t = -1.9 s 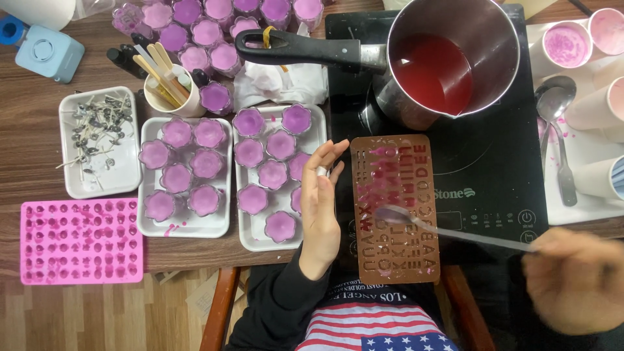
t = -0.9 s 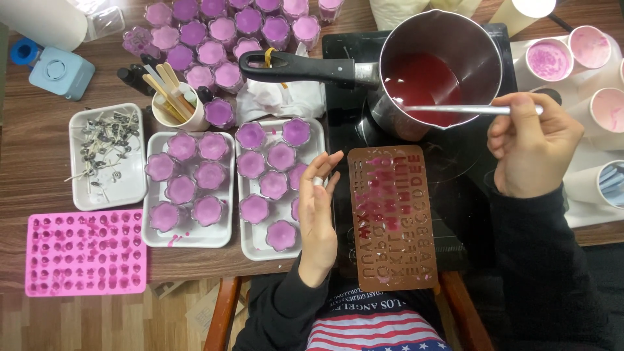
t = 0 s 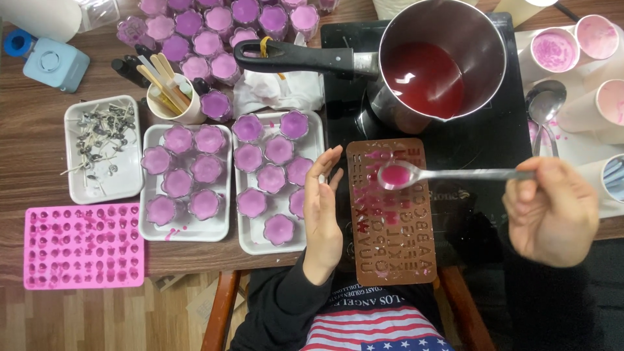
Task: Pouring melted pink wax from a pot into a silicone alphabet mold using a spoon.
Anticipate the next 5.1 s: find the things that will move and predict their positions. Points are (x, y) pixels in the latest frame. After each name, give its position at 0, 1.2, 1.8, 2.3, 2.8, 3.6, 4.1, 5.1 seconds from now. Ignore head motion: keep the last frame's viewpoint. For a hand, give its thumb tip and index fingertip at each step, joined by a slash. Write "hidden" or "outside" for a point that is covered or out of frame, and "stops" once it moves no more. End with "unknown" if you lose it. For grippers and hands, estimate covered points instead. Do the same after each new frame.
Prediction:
long-handled metal spoon: (458, 175) (440, 213) (441, 214) (442, 215) (456, 212) (457, 211) (462, 219) (461, 239)
right hand: (552, 167)/(529, 183) (502, 195)/(482, 203) (503, 196)/(484, 205) (505, 198)/(484, 205) (526, 195)/(502, 204) (524, 195)/(503, 204) (525, 205)/(505, 212) (528, 235)/(512, 231)

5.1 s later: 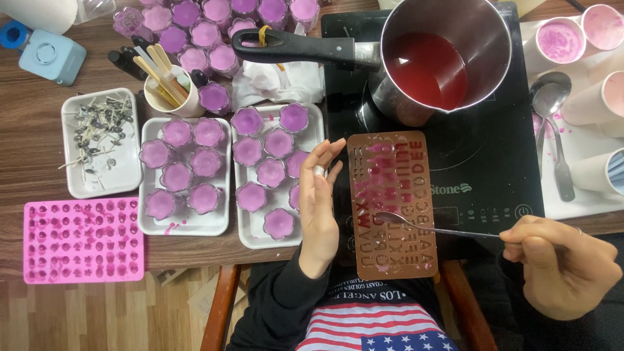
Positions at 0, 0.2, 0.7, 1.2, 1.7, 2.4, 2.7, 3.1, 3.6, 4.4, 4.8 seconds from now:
long-handled metal spoon: (462, 233) (462, 234) (463, 236) (487, 184) (507, 71) (468, 90) (476, 75) (465, 80) (462, 79) (496, 142) (465, 200)
left hand: (317, 176)/(327, 143) (317, 175)/(327, 142) (315, 175)/(325, 142) (317, 174)/(327, 141) (326, 175)/(335, 142) (323, 172)/(335, 141) (323, 173)/(335, 142) (323, 172)/(335, 142) (323, 173)/(336, 143) (329, 174)/(343, 144) (332, 174)/(344, 144)
right hand: (531, 229)/(514, 225) (535, 235)/(518, 228) (537, 238)/(517, 230) (602, 175)/(570, 189) (590, 87)/(549, 96) (534, 83)/(508, 93) (561, 85)/(536, 87) (521, 81)/(499, 84) (545, 86)/(523, 91) (606, 139)/(577, 149) (550, 183)/(523, 193)

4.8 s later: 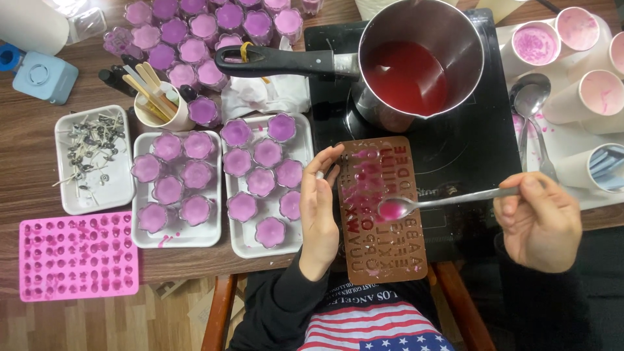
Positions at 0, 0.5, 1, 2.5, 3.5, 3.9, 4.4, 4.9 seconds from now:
long-handled metal spoon: (454, 200) (452, 210) (454, 210) (474, 199) (469, 228) (495, 199) (479, 84) (442, 94)
right hand: (534, 180)/(509, 191) (518, 186)/(495, 198) (521, 190)/(498, 198) (547, 180)/(519, 191) (540, 234)/(521, 224) (622, 185)/(579, 202) (549, 75)/(524, 89) (494, 73)/(475, 84)

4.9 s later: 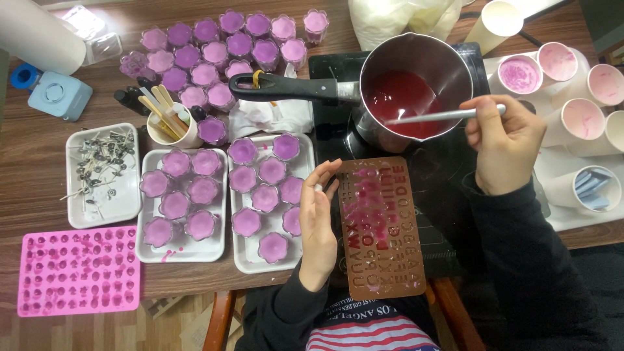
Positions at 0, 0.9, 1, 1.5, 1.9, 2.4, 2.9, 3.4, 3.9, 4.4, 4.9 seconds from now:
long-handled metal spoon: (437, 116) (447, 118) (458, 126) (456, 189) (455, 211) (459, 212) (460, 213) (475, 194) (468, 197) stops
right hand: (483, 98)/(466, 107) (528, 119)/(508, 127) (537, 129)/(519, 136) (535, 174)/(513, 184) (522, 184)/(501, 197) (526, 185)/(505, 200) (529, 186)/(507, 199) (563, 166)/(541, 186) (548, 172)/(529, 189) (542, 177)/(517, 193) (544, 177)/(520, 192)

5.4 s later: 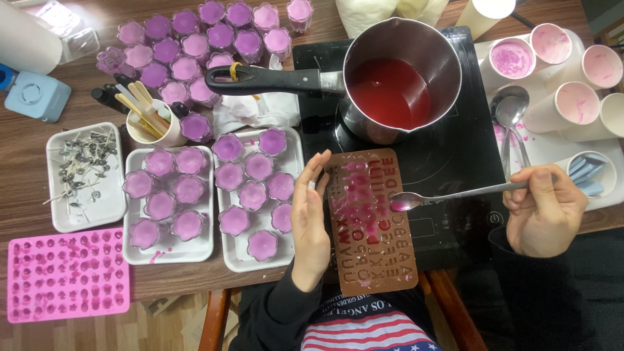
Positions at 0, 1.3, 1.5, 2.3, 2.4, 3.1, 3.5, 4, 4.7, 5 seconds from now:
long-handled metal spoon: (468, 192) (473, 190) (473, 190) (466, 194) (464, 197) (471, 195) (490, 151) (427, 90) (425, 101) (426, 109)
right hand: (542, 170)/(519, 184) (543, 164)/(521, 180) (545, 166)/(522, 181) (539, 164)/(516, 181) (532, 166)/(511, 182) (548, 168)/(526, 186) (603, 126)/(570, 154) (479, 86)/(460, 91) (445, 113)/(445, 106) (476, 111)/(462, 109)

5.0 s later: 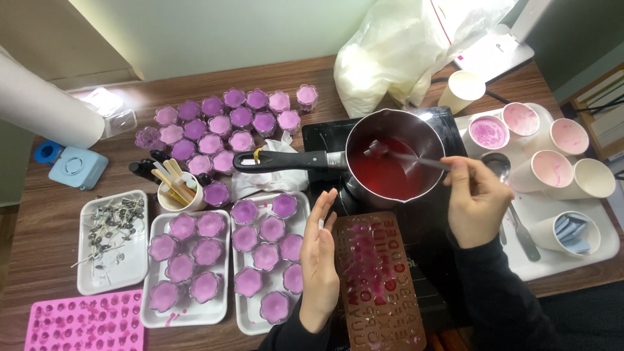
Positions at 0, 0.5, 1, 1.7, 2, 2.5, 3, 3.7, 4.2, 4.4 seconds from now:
long-handled metal spoon: (414, 159) (417, 183) (422, 181) (396, 173) (427, 159) (425, 169) (427, 174) (442, 161) (417, 180) (412, 178)
right hand: (457, 161)/(446, 159) (473, 183)/(458, 183) (493, 187)/(475, 187) (418, 183)/(414, 174) (439, 166)/(443, 161) (433, 169)/(439, 169) (448, 164)/(447, 166) (467, 149)/(462, 155) (457, 165)/(444, 173) (467, 167)/(451, 173)

